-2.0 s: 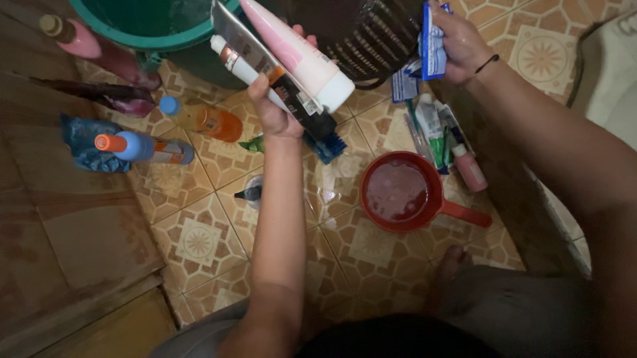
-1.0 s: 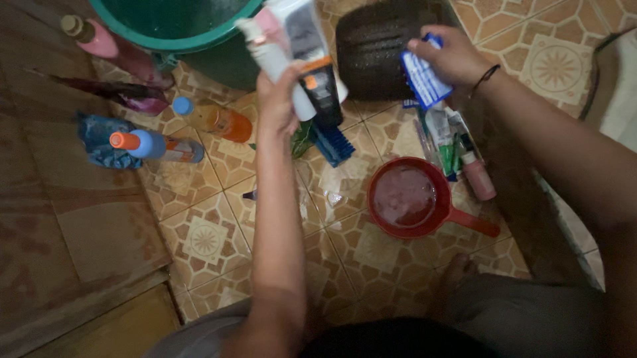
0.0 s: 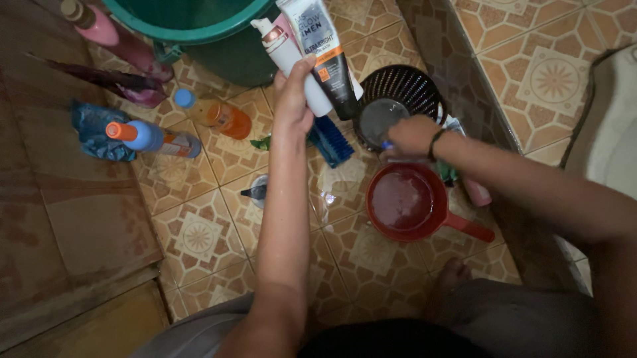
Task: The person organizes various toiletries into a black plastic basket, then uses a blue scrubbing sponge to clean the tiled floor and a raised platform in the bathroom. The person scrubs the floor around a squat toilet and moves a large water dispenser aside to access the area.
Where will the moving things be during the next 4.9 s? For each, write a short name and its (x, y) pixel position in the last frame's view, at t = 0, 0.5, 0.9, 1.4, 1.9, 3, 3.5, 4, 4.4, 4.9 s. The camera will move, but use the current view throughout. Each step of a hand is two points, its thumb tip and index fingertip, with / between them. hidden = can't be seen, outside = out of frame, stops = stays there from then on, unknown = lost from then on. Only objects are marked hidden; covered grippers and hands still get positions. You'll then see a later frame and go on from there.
black plastic basket: (400, 104) (395, 112) (414, 106) stops
pink tube with white cap: (283, 24) (298, 28) (359, 52) (387, 95) (387, 93) (403, 89) stops
silver and black face wash tube: (324, 52) (335, 59) (378, 97) (361, 80) (349, 63) (420, 88) (415, 95) (418, 98) stops
slim white pump bottle: (291, 64) (305, 67) (347, 89) (333, 84) (322, 76) (375, 89) (377, 95) (379, 103) (382, 105) (386, 108)
bunch of blue sachets: (388, 147) (416, 108) (432, 89) (419, 98) (435, 117) (443, 111) (445, 117) (456, 112) (426, 111) (422, 108)
left hand: (309, 61)/(312, 51) (324, 66)/(326, 57) (364, 101)/(371, 81) (350, 89)/(348, 80) (338, 77)/(337, 66) (387, 86)/(363, 78) (379, 110)/(372, 84) (376, 106)/(376, 92) (403, 89)/(397, 66) (421, 103)/(421, 87)
right hand: (389, 158)/(400, 147) (394, 84)/(389, 88) (399, 62)/(383, 51) (398, 71)/(402, 70) (402, 78)/(405, 73) (427, 87)/(432, 73) (421, 104)/(431, 85) (422, 101)/(435, 73) (413, 74)/(411, 73) (479, 138)/(486, 135)

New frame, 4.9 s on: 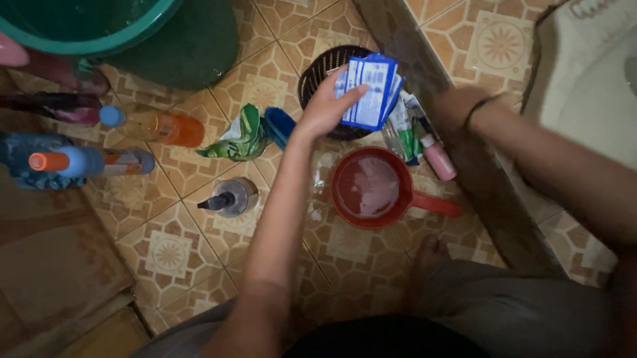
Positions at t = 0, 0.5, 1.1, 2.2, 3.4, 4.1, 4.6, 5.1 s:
bunch of blue sachets: (368, 92) (349, 148) (335, 149) (336, 131) (307, 88) (314, 90) (302, 78) (275, 58)
small pink bottle with white cap: (438, 159) (446, 175) (348, 196) (380, 193) (382, 199) (400, 161) (389, 112) (315, 95)
left hand: (366, 87)/(365, 69) (349, 146)/(357, 131) (336, 144)/(341, 133) (339, 125)/(342, 107) (306, 82)/(306, 65) (309, 85)/(307, 69) (299, 74)/(295, 56) (271, 58)/(257, 47)
right hand: (432, 113)/(440, 110) (427, 163)/(424, 148) (348, 208)/(345, 197) (344, 172)/(348, 181) (377, 204)/(365, 195) (418, 135)/(414, 137) (414, 91)/(406, 90) (322, 90)/(320, 81)

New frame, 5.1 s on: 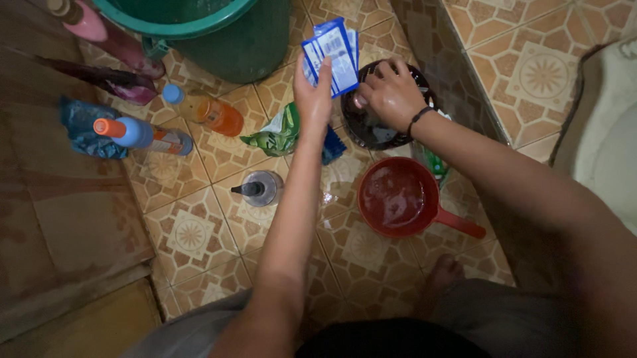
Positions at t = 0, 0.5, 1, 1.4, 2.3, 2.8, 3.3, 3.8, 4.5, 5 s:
bunch of blue sachets: (332, 60) (353, 68) (380, 94) (384, 122) (371, 136) stops
clear bottle with black pump: (260, 188) (260, 188) (260, 188) (260, 188) (260, 188) (260, 188) (318, 208) (418, 121) (405, 107) (414, 97)
left hand: (326, 60)/(313, 49) (347, 68)/(340, 56) (377, 96)/(367, 76) (379, 103)/(376, 97) (387, 91)/(390, 79) (361, 77)/(363, 61) (356, 59)/(361, 43) (388, 117)/(397, 98) (376, 106)/(377, 89) (407, 113)/(389, 83)
right hand: (368, 96)/(367, 88) (372, 95)/(368, 79) (392, 94)/(391, 76) (390, 124)/(386, 100) (390, 136)/(400, 132) (272, 215)/(249, 174) (316, 222)/(292, 197) (426, 143)/(421, 101) (411, 130)/(398, 96) (418, 124)/(409, 81)

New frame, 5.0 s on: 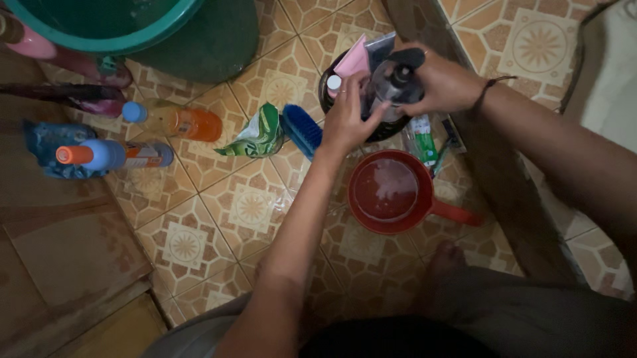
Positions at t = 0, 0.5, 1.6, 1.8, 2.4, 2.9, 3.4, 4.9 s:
clear bottle with black pump: (394, 85) (389, 82) (296, 209) (306, 203) (301, 174) (305, 184) (303, 189) (306, 190)
left hand: (388, 104)/(366, 72) (412, 115)/(363, 55) (300, 246)/(288, 182) (313, 225)/(289, 176) (310, 191)/(286, 154) (316, 195)/(309, 181) (313, 194)/(316, 169) (297, 172)/(304, 161)
right hand: (402, 115)/(387, 68) (399, 101)/(389, 53) (386, 183)/(367, 171) (363, 181)/(358, 189) (352, 200)/(343, 192) (343, 177)/(333, 185) (295, 189)/(301, 184) (293, 206)/(310, 147)

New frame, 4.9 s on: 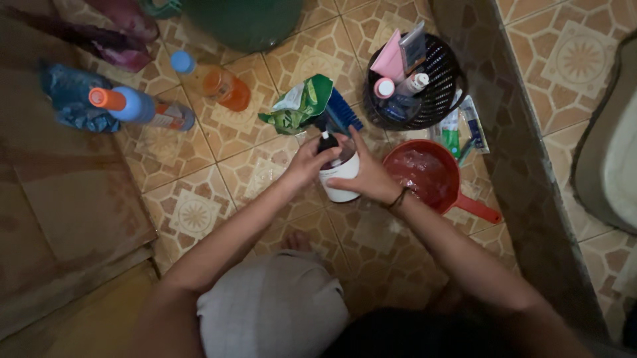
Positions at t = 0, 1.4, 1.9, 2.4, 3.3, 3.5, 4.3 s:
clear bottle with black pump: (339, 169) (340, 145) (356, 158) (496, 68) (465, 77) (451, 85) (426, 98)
left hand: (338, 149)/(344, 140) (308, 123)/(332, 130) (326, 137)/(333, 139) (410, 121)/(430, 73) (417, 119)/(418, 111) (423, 126)/(409, 116) (399, 126)/(384, 120)
right hand: (330, 183)/(351, 127) (367, 125)/(362, 119) (358, 183)/(347, 126) (493, 102)/(501, 21) (460, 110)/(467, 44) (452, 115)/(449, 55) (426, 127)/(431, 71)

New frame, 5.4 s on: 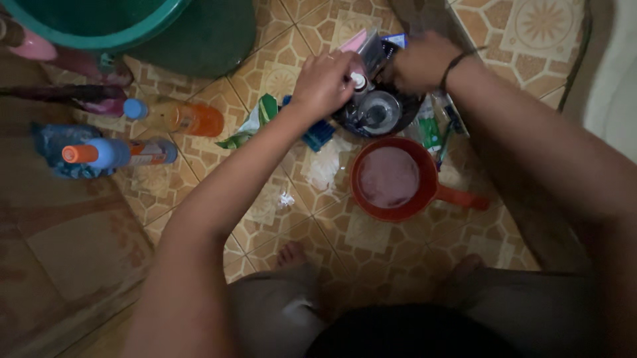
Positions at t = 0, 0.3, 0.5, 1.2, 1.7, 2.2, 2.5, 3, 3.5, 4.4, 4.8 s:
pink tube with white cap: (353, 44) (361, 55) (366, 57) (366, 55) (373, 71) stops
silver and black face wash tube: (372, 52) (381, 67) (391, 60) (395, 58) (395, 57) (395, 57) (395, 57) (395, 57) (395, 57) hidden hidden
small pink bottle with white cap: (339, 94) (339, 95) (339, 95) (339, 95) (344, 91) (345, 77) (346, 90) (352, 95) (342, 107) stops
left hand: (351, 85)/(353, 61) (353, 61)/(350, 37) (352, 55)/(349, 48) (348, 55)/(343, 29) (341, 89)/(339, 79) (347, 77)/(344, 53) (347, 85)/(348, 73) (343, 94)/(349, 80) (371, 122)/(380, 100) (377, 104)/(384, 89) (355, 65)/(356, 37)
right hand: (400, 85)/(391, 72) (386, 55)/(385, 34) (398, 57)/(411, 48) (394, 66)/(406, 38) (371, 85)/(364, 68) (401, 46)/(404, 40) (435, 90)/(440, 85) (424, 124)/(435, 119) (423, 122)/(434, 117) (419, 129)/(430, 124) (422, 124)/(436, 113)

